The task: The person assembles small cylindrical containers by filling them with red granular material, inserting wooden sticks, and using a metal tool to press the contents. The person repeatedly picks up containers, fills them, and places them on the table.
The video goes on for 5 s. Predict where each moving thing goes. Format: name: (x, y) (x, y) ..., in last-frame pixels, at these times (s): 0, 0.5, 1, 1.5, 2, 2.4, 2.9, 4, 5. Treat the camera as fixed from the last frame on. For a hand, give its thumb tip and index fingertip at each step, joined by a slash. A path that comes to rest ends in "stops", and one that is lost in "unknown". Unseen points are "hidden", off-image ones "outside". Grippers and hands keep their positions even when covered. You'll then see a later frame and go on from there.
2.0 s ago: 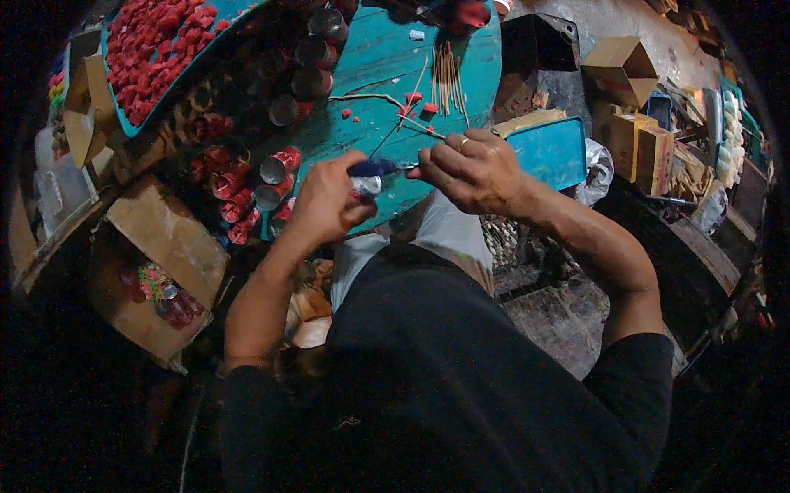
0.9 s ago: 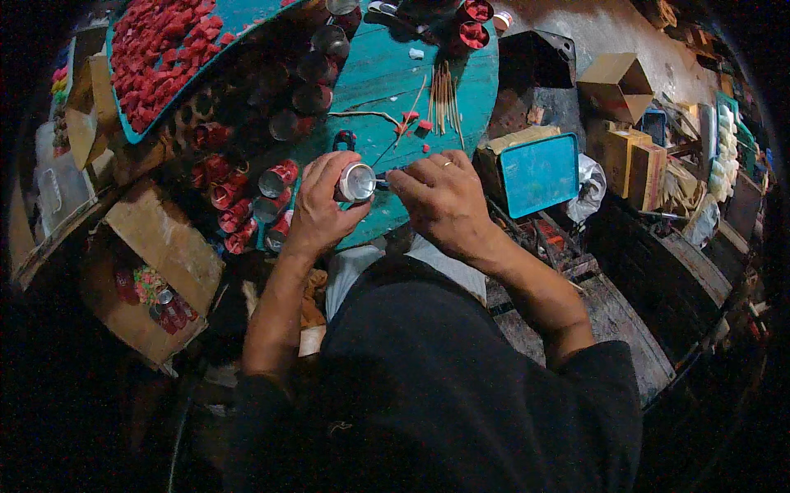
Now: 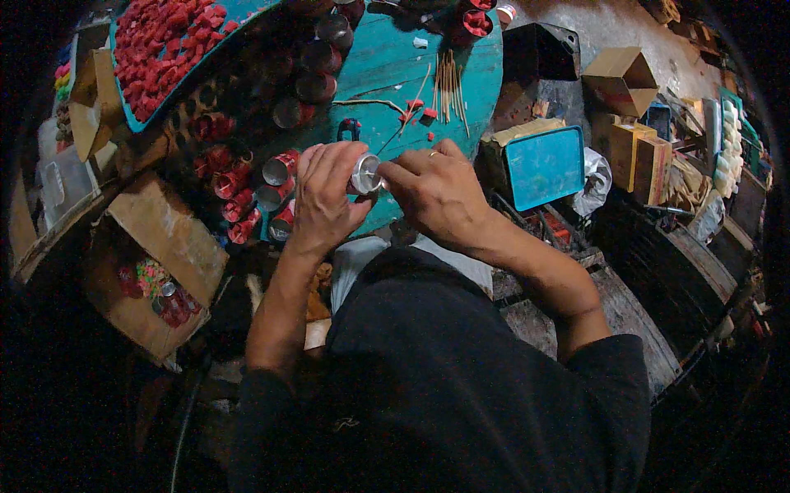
red soda can mold: (360, 174) (384, 219) (387, 230) (388, 227) (369, 194) (371, 192) (370, 187) (374, 186) (388, 185)
short pale wick: (375, 177) (404, 159) (414, 179) (436, 140) (402, 190) (388, 192) (383, 188) hidden (396, 180)
left hand: (366, 186)/(363, 145) (396, 243)/(402, 192) (394, 261)/(411, 208) (391, 252)/(406, 204) (383, 210)/(380, 156) (382, 209)/(380, 154) (380, 195)/(378, 150) (381, 199)/(381, 149) (402, 200)/(393, 152)
right hand: (398, 191)/(386, 177) (408, 170)/(404, 165) (423, 182)/(423, 168) (457, 140)/(442, 134) (428, 210)/(420, 185) (421, 218)/(410, 189) (414, 221)/(406, 186) (401, 204)/(387, 186) (435, 186)/(429, 172)

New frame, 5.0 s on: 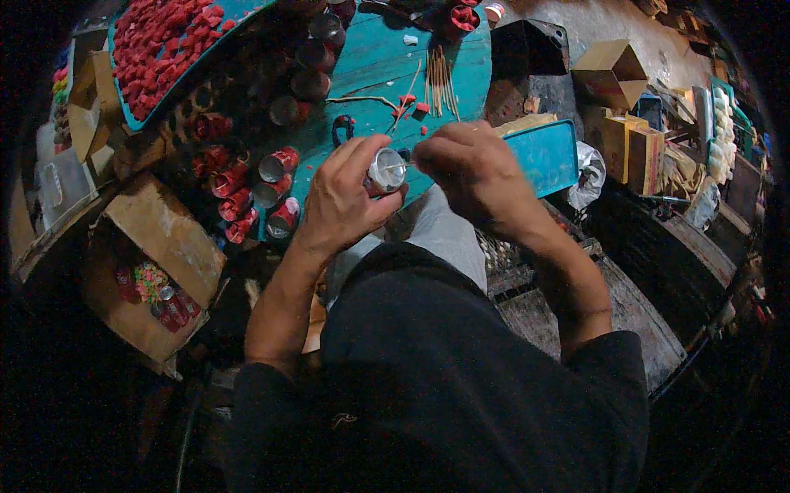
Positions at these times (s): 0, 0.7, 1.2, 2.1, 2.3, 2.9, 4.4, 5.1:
red soda can mold: (384, 173) (394, 170) (391, 135) (416, 115) (410, 114) (386, 86) (380, 72) (380, 72)
left hand: (398, 188)/(387, 141) (427, 186)/(396, 139) (380, 85)/(386, 103) (380, 110)/(376, 109) (369, 104)/(369, 103) (369, 80)/(378, 83) (325, 144)/(310, 131) (246, 134)/(235, 125)
right hand: (429, 171)/(423, 157) (412, 156)/(411, 143) (404, 132)/(402, 94) (441, 136)/(420, 108) (435, 134)/(416, 105) (395, 106)/(402, 69) (184, 24)/(155, 18) (196, 15)/(172, 3)

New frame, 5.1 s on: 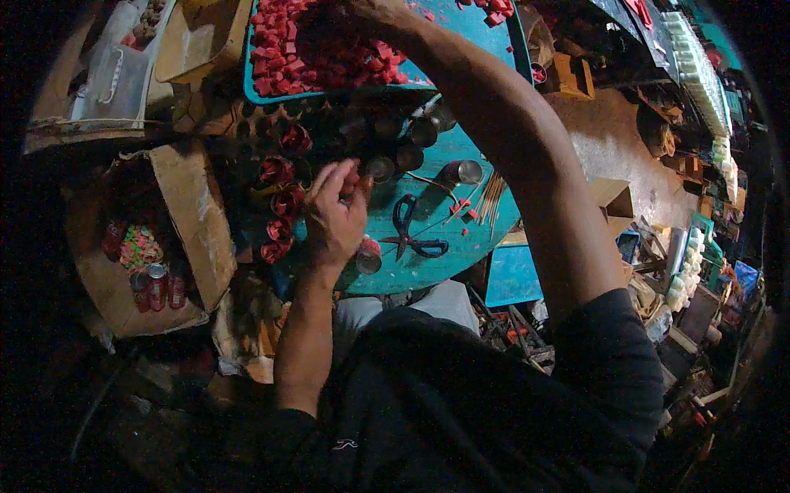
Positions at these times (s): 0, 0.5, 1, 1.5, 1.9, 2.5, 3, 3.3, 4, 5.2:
handful of red wax chunks: hidden hidden (417, 19) (529, 161) (504, 168) (497, 163) (488, 170) (497, 170) (478, 174) hidden
left hand: (363, 176)/(355, 161) (399, 239)/(393, 227) (456, 213)/(454, 197) (478, 189)/(474, 185) (456, 171)/(461, 164) (458, 176)/(463, 162) (455, 182)/(466, 175) (458, 175)/(463, 170) (460, 165)/(455, 156) (468, 187)/(475, 171)
right hand: (341, 18)/outside outside outside (547, 136)/(532, 131) (525, 155)/(508, 146) (513, 155)/(499, 147) (497, 159)/(488, 154) (503, 154)/(500, 151) (501, 164)/(497, 154) outside

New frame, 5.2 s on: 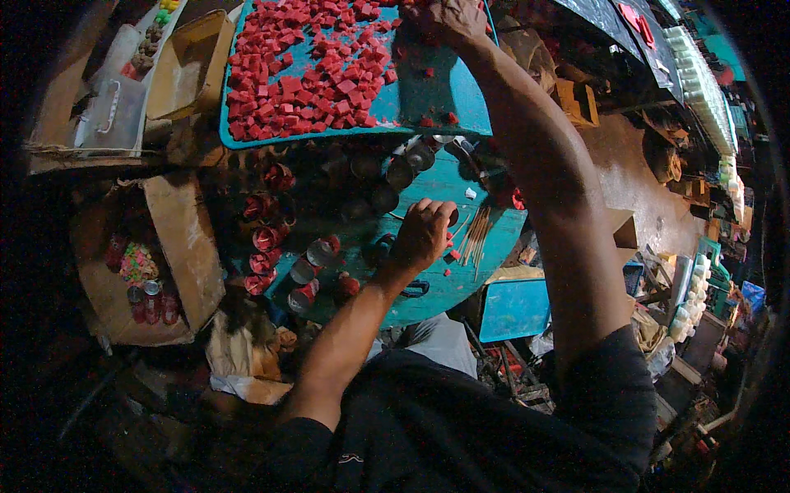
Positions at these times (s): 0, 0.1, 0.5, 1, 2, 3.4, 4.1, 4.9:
left hand: (445, 226)/(451, 209) (448, 225)/(452, 210) (446, 221)/(453, 211) (444, 215)/(451, 203) (436, 206)/(437, 191) (444, 238)/(423, 211) (450, 225)/(441, 199) (446, 227)/(447, 217)
right hand: (412, 10)/outside (417, 12)/outside (413, 19)/(408, 5) (513, 23)/(500, 9) (439, 218)/(447, 201) (476, 226)/(473, 220) (474, 255)/(476, 251) (468, 210)/(464, 195)

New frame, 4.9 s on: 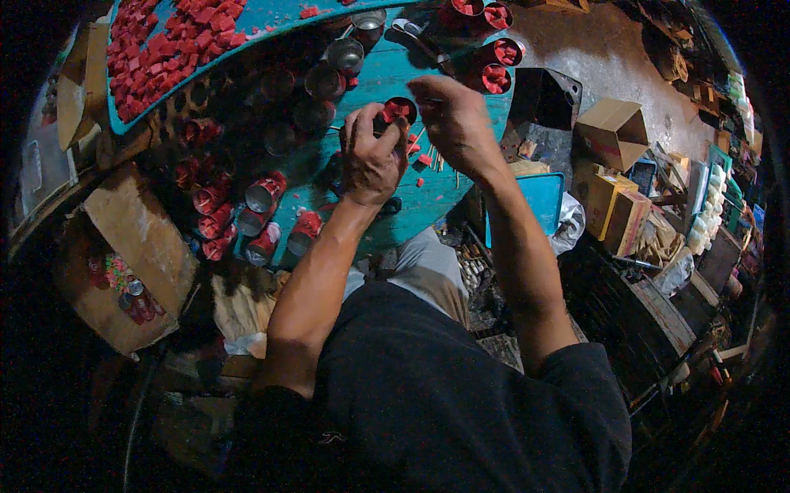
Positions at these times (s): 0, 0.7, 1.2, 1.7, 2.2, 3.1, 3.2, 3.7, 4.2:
left hand: (402, 130)/(400, 117) (371, 136)/(371, 118) (365, 144)/(361, 125) (362, 121)/(349, 79) (379, 130)/(376, 116) (391, 122)/(390, 112) (390, 126)/(392, 115) (391, 131)/(395, 120) (397, 132)/(399, 120)
right hand: (425, 104)/(415, 86) (423, 152)/(425, 140) (423, 169)/(426, 159) (417, 153)/(419, 147) (415, 161)/(417, 155) (416, 172)/(420, 155) (411, 174)/(413, 159) (418, 152)/(418, 134) (417, 136)/(414, 117)

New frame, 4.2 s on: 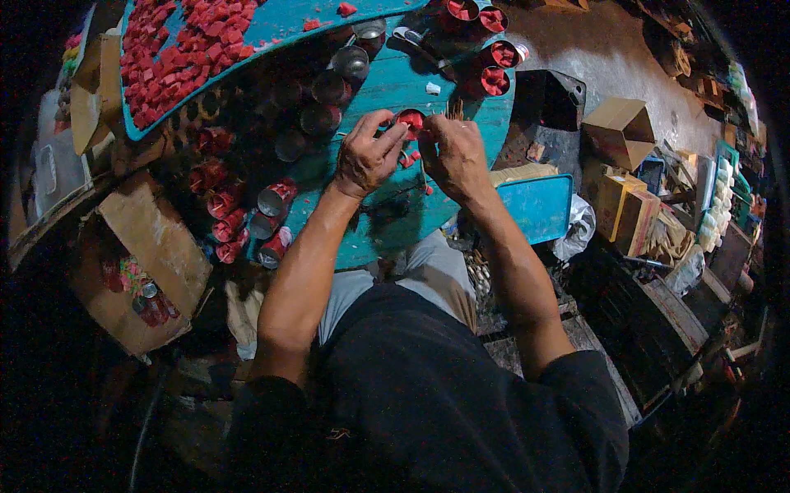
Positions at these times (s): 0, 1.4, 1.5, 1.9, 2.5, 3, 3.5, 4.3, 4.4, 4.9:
red soda can mold: (409, 124) (408, 124) (402, 124) (392, 123) (452, 57) (464, 55) stops
red soda can mold: (368, 35) (368, 35) (368, 35) (368, 35) (368, 35) (379, 33) (338, 210) (304, 231) (302, 232) (318, 245)
dark blue-handled scissors: (377, 206) (377, 206) (377, 206) (377, 206) (377, 206) (377, 206) (377, 206) (371, 200) (379, 202) (369, 230)
black and silver utility knife: (423, 49) (423, 49) (423, 49) (404, 55) (391, 98) stops
handful of red wax chunks: (410, 122) (409, 122) (404, 122) (392, 122) (454, 55) (466, 54) stops
left hand: (402, 136)/(404, 124) (415, 137)/(402, 102) (411, 134)/(396, 101) (411, 127)/(384, 97) (446, 72)/(438, 40) (387, 216)/(380, 199) (365, 216)/(344, 188) (334, 226)/(311, 193) (331, 226)/(307, 193) (338, 232)/(324, 200)
right hand: (421, 139)/(417, 120) (443, 141)/(443, 123) (437, 131)/(437, 109) (404, 80)/(406, 69) (409, 174)/(408, 153) (392, 46)/(383, 33) (402, 216)/(405, 204) (394, 209)/(399, 205) (403, 219)/(408, 211) (406, 248)/(406, 234)

